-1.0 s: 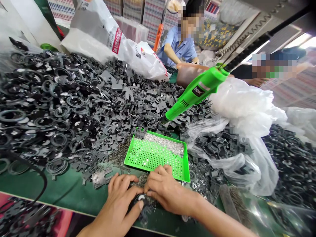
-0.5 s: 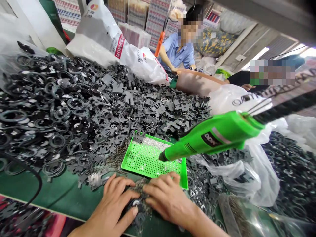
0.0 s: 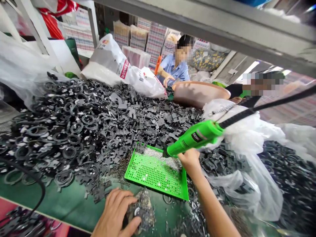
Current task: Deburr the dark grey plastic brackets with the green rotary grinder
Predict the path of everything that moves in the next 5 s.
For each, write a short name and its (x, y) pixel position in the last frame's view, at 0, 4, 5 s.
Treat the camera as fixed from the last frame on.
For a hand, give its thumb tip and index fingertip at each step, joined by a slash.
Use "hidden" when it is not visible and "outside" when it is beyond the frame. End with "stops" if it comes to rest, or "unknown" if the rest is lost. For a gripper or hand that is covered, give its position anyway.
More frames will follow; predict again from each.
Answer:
green electric rotary tool: (195, 138) (200, 213) (177, 157)
right hand: (176, 150)/(175, 149) outside/(176, 191) (179, 166)/(169, 152)

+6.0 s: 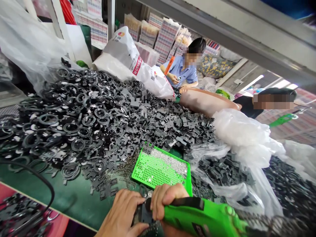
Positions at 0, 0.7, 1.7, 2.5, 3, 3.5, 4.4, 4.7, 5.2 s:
green electric rotary tool: (200, 217) (199, 181) outside (194, 183) outside outside (240, 210) (216, 140) (216, 140)
dark grey bracket assembly with ring: (145, 213) (148, 213) (146, 212) (148, 213) (151, 220) (149, 215) hidden hidden hidden
dark grey bracket base: hidden hidden hidden hidden hidden hidden hidden (113, 196) (148, 219)
left hand: (149, 226)/(145, 204) (147, 224)/(144, 201) (142, 222)/(145, 204) (145, 224)/(144, 204) (145, 215)/(149, 218) (143, 221)/(147, 205) unknown
right hand: (196, 218)/(165, 206) (204, 199)/(180, 168) outside/(165, 234) (194, 198)/(174, 169) outside outside (232, 215)/(205, 187) (185, 227)/(182, 231) (169, 228)/(171, 232)

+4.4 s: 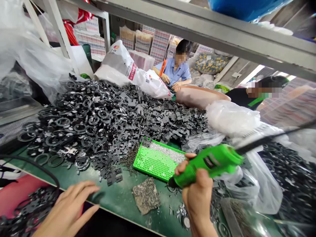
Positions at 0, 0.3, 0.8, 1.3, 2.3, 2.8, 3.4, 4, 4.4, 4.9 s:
green electric rotary tool: (206, 165) (189, 120) stops
dark grey bracket base: hidden (120, 180) (149, 198) (145, 197) hidden hidden (151, 194) (152, 195) (151, 196) (149, 192)
right hand: (201, 170)/(187, 158) (180, 201)/(179, 204) (170, 209)/(172, 211) (155, 200)/(152, 201) (140, 192)/(140, 198) (143, 199)/(142, 205) (153, 188)/(153, 200) (156, 194)/(154, 207) (158, 197)/(159, 211) (154, 197)/(157, 209)

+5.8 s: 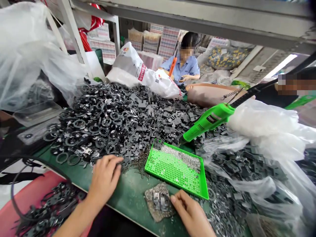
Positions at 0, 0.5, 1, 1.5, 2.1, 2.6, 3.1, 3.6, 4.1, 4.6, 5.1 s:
dark grey plastic ring piece: hidden (123, 156) (155, 170) (161, 178) (156, 187) (166, 187) (154, 197) (156, 193) (159, 198) stops
left hand: (122, 165)/(126, 159) (130, 152)/(128, 152) (146, 173)/(149, 167) (162, 190)/(159, 186) (156, 188)/(155, 195) (162, 208)/(161, 194) (158, 210)/(159, 196) (157, 203)/(160, 196) (158, 201)/(160, 197) stops
right hand: (170, 196)/(175, 209) (161, 187)/(158, 185) (161, 180)/(158, 183) (168, 190)/(166, 189) (159, 206)/(159, 195) (174, 206)/(169, 196) (165, 207)/(159, 201) (158, 202)/(154, 190) (167, 198)/(165, 196) (166, 194)/(169, 197) (167, 193)/(164, 195)

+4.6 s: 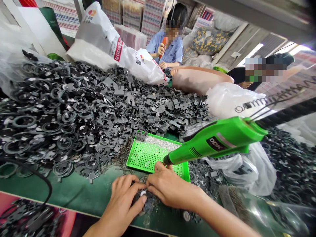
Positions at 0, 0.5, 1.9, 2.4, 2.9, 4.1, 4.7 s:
green electric rotary tool: (215, 142) (215, 142) (215, 142) (215, 142) (215, 142) (188, 115) (191, 160)
dark grey bracket base: (147, 200) (147, 199) (147, 200) (165, 216) (153, 235) (146, 201) (144, 197)
dark grey plastic ring piece: (143, 192) (143, 191) (144, 192) hidden hidden (142, 179) (142, 179)
dark grey cover plate: hidden hidden hidden (154, 196) (147, 231) (145, 200) (145, 198)
left hand: (142, 196)/(145, 190) (143, 195)/(146, 190) (139, 200)/(138, 183) (151, 201)/(157, 188) unknown

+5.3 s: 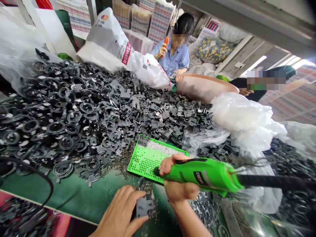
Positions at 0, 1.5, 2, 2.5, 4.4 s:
green electric rotary tool: (199, 174) (186, 167) hidden hidden hidden
right hand: (200, 192)/(178, 161) (184, 183)/(166, 156) unknown

